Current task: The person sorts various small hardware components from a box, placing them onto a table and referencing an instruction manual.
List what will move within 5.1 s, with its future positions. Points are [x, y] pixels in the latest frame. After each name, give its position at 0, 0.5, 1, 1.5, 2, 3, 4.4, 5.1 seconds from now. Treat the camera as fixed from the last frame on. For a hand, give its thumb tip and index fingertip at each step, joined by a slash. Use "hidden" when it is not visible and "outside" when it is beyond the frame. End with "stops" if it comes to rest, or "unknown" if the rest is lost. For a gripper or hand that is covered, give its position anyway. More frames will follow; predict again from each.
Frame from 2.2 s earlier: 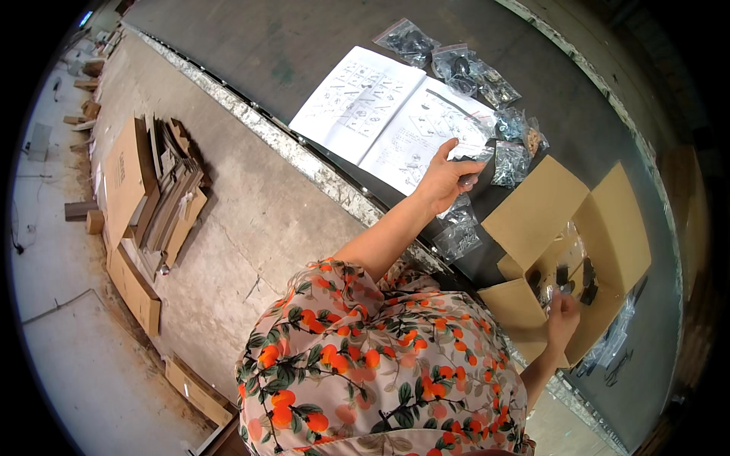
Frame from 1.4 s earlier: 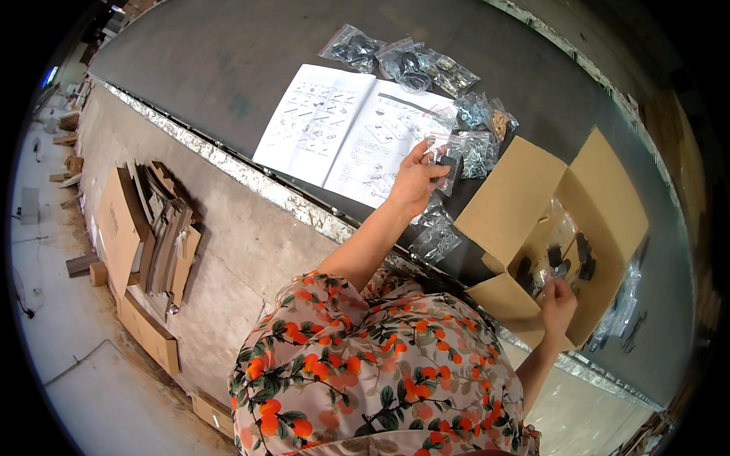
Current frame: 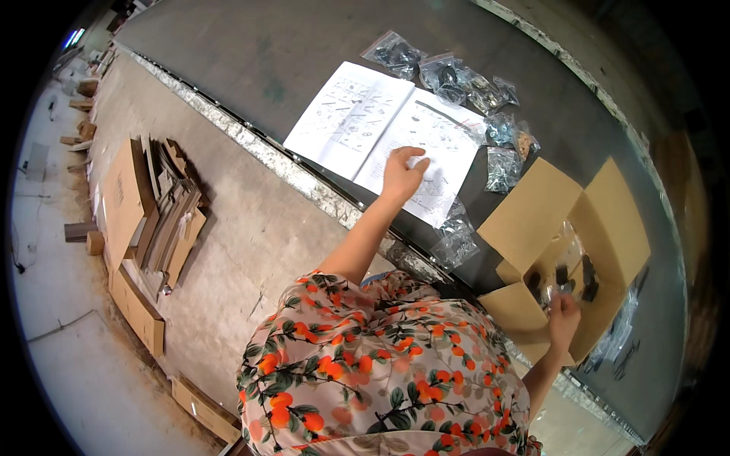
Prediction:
small clear plastic bag: [417, 165] [390, 162] [374, 158] hidden hidden hidden hidden hidden
clear zip bag with thin metal piece: [551, 294] [551, 294] [563, 312] [554, 316] [544, 303] [562, 288] [577, 273] [576, 285]
left hand: [426, 162]/[420, 155] [397, 168]/[383, 150] [383, 163]/[371, 146] [522, 226]/[524, 217] [529, 288]/[531, 278] [547, 281]/[540, 269] [567, 271]/[560, 251] [565, 277]/[567, 271]
right hand: [555, 293]/[554, 304] [553, 292]/[552, 303] [586, 303]/[581, 309] [563, 312]/[569, 306] [545, 313]/[550, 307] [569, 291]/[564, 292] [580, 281]/[571, 280] [587, 290]/[585, 286]

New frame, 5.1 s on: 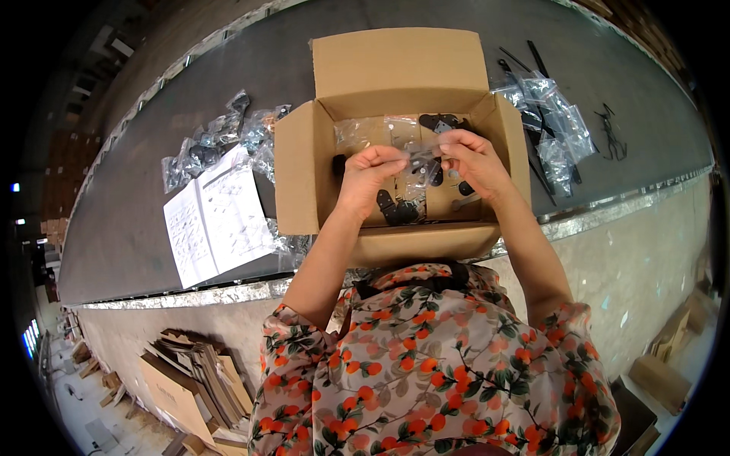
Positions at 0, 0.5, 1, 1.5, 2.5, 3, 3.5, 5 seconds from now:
clear zip bag with thin metal piece: [421, 157] [423, 155] [457, 143] [570, 141] [565, 125] stops
clear zip bag with white dot: [354, 133] [354, 133] [354, 133] [354, 133] [348, 144] [401, 146] [400, 153] [418, 173]
left hand: [401, 164]/[399, 158] [389, 172]/[406, 172] [363, 155]/[357, 141] [362, 164]/[344, 146] [374, 164]/[373, 167] [363, 153]/[378, 135] [362, 158]/[377, 140] [410, 163]/[418, 171]
right hand: [447, 144]/[438, 144] [454, 159]/[452, 164] [461, 135]/[453, 124] [586, 143]/[585, 140] [551, 127]/[551, 118] [480, 154]/[472, 145] [436, 158]/[424, 161] [421, 169]/[419, 154]

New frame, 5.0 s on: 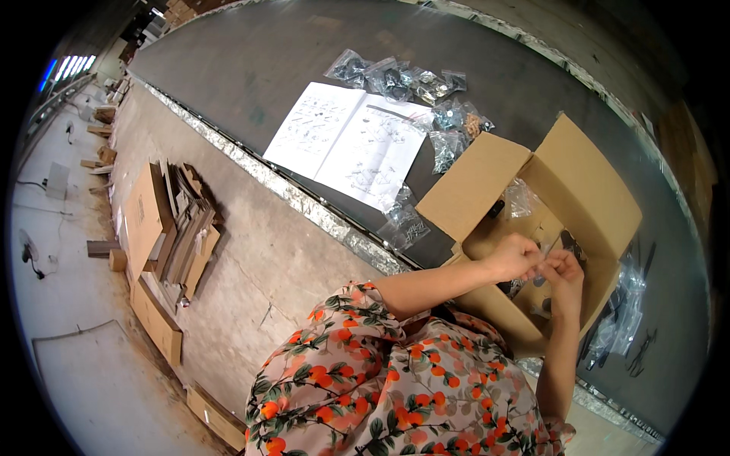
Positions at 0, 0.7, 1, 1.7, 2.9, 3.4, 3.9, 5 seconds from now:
clear zip bag with white dot: [538, 267] [544, 270] [549, 285] [547, 287] [570, 221] [572, 224] [572, 229] [543, 191]
left hand: [540, 256]/[538, 265] [537, 272]/[533, 267] [541, 291]/[566, 241] [542, 297]/[555, 268] [572, 239]/[565, 212] [572, 244]/[568, 218] [571, 250]/[568, 222] [556, 210]/[544, 190]
right hand: [541, 265]/[548, 255] [552, 268]/[553, 260] [554, 273]/[550, 263] [553, 272]/[558, 273] [554, 269]/[557, 261] [545, 275]/[547, 269] [544, 274]/[547, 269] [591, 275]/[590, 269]

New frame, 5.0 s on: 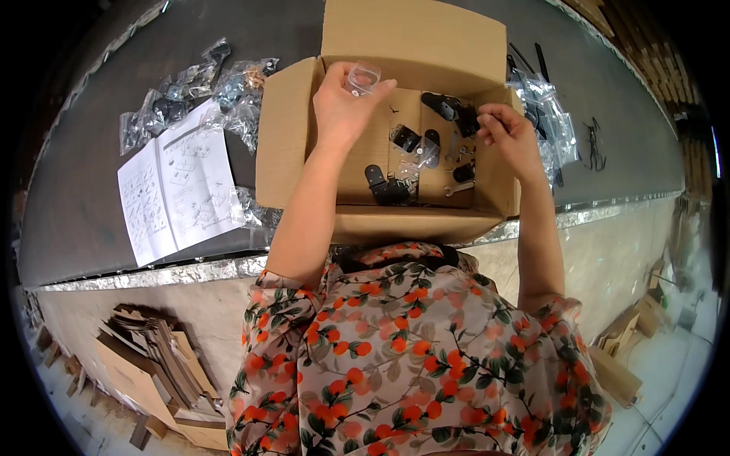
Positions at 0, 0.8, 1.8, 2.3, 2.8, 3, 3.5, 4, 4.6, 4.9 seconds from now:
clear zip bag with white dot: [362, 81] [337, 161] [353, 143] [351, 144] [350, 143] [348, 145] [334, 151] [307, 156] [320, 152] [325, 152]
black rounded metal plate: [439, 105] [439, 105] [437, 101] [430, 106] [430, 107] [427, 109] [433, 122] [381, 169] [387, 161] [415, 118]
black rounded metal plate: [378, 181] [378, 181] [378, 181] [378, 181] [378, 181] [378, 181] [378, 181] [378, 181] [392, 173] [423, 137]
left hand: [391, 87]/[365, 77] [359, 158]/[336, 139] [373, 149]/[344, 128] [375, 149]/[344, 126] [372, 149]/[344, 130] [371, 152]/[341, 132] [359, 149]/[334, 133] [338, 145]/[306, 136] [348, 145]/[320, 134] [354, 146]/[326, 131]
right hand: [486, 118]/[480, 112] [411, 155]/[406, 149] [443, 109]/[444, 94] [435, 115]/[437, 105] [432, 114]/[432, 100] [429, 117]/[428, 106] [425, 113]/[425, 116] [380, 184]/[382, 167] [382, 174]/[382, 167] [412, 125]/[406, 123]

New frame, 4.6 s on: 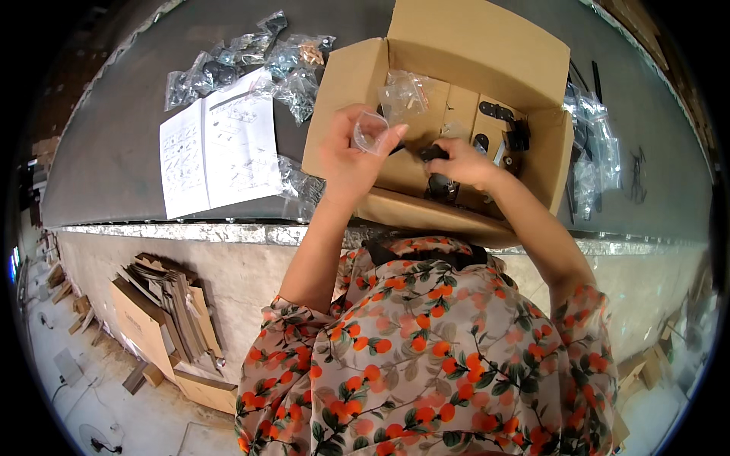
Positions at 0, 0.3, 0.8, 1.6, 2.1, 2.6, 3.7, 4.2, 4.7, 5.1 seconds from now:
clear zip bag with white dot: [370, 132] [374, 133] [378, 133] [423, 146] [426, 146] [379, 174] [463, 133] [457, 147] [425, 120] [423, 119]
black rounded metal plate: [433, 153] [468, 115] [485, 121] [456, 141] hidden hidden [468, 138] [459, 151] [424, 125] [420, 123]
black rounded metal plate: [437, 165] [473, 135] [486, 138] [451, 149] hidden hidden [463, 149] [458, 155] [422, 131] [418, 127]
left hand: [398, 130]/[372, 114] [404, 132]/[378, 112] [406, 135]/[381, 114] [443, 159]/[422, 128] [432, 148]/[416, 135] [353, 105]/[349, 104] [459, 141]/[470, 136] [464, 173]/[465, 148] [437, 142]/[432, 120] [437, 142]/[430, 122]
right hand: [427, 165]/[428, 158] [463, 121]/[458, 118] [485, 137]/[474, 130] [450, 152]/[450, 145] [444, 139]/[441, 135] [392, 182]/[397, 172] [489, 100]/[474, 105] [477, 146]/[478, 137] [468, 152]/[475, 141] [485, 149]/[481, 125]

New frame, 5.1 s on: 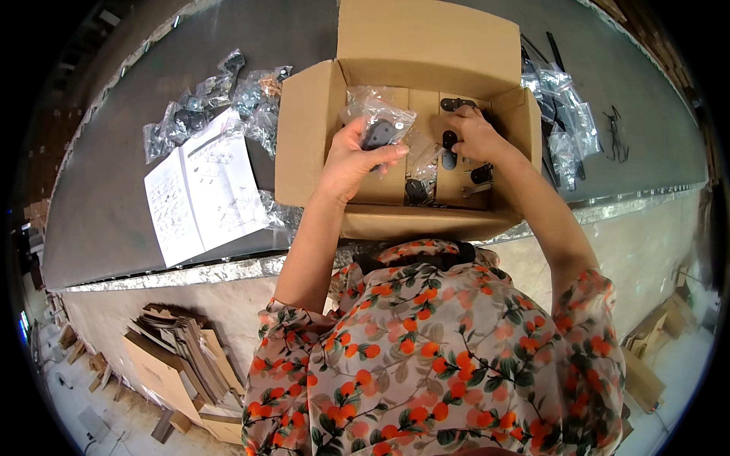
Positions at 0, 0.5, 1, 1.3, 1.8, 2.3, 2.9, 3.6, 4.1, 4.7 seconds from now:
clear zip bag with white dot: [384, 130] [390, 135] [391, 142] [393, 142] [394, 145] [388, 150] [395, 144] [387, 153] [392, 152] [386, 148]
black rounded metal plate: [380, 136] [385, 140] [383, 149] stops
black rounded metal plate: [378, 140] [382, 144] [381, 153] stops
black rounded metal plate: [449, 148] [451, 150] [470, 124] [440, 102] [419, 122] [391, 147] [409, 129] [385, 146] [379, 157] [378, 153]
left hand: [402, 150]/[392, 131] [406, 159]/[399, 132] [367, 112]/[401, 130] [352, 107]/[402, 129] [349, 107]/[405, 133] [348, 107]/[405, 133] [350, 108]/[408, 135] [353, 108]/[406, 134] [356, 110]/[405, 128] [352, 105]/[403, 129]
right hand: [457, 144]/[448, 122] [456, 160]/[450, 134] [468, 131]/[468, 120] [456, 93]/[455, 88] [444, 105]/[442, 99] [420, 124]/[420, 119] [428, 125]/[425, 115] [413, 135]/[402, 125] [410, 139]/[400, 124] [414, 143]/[416, 139]

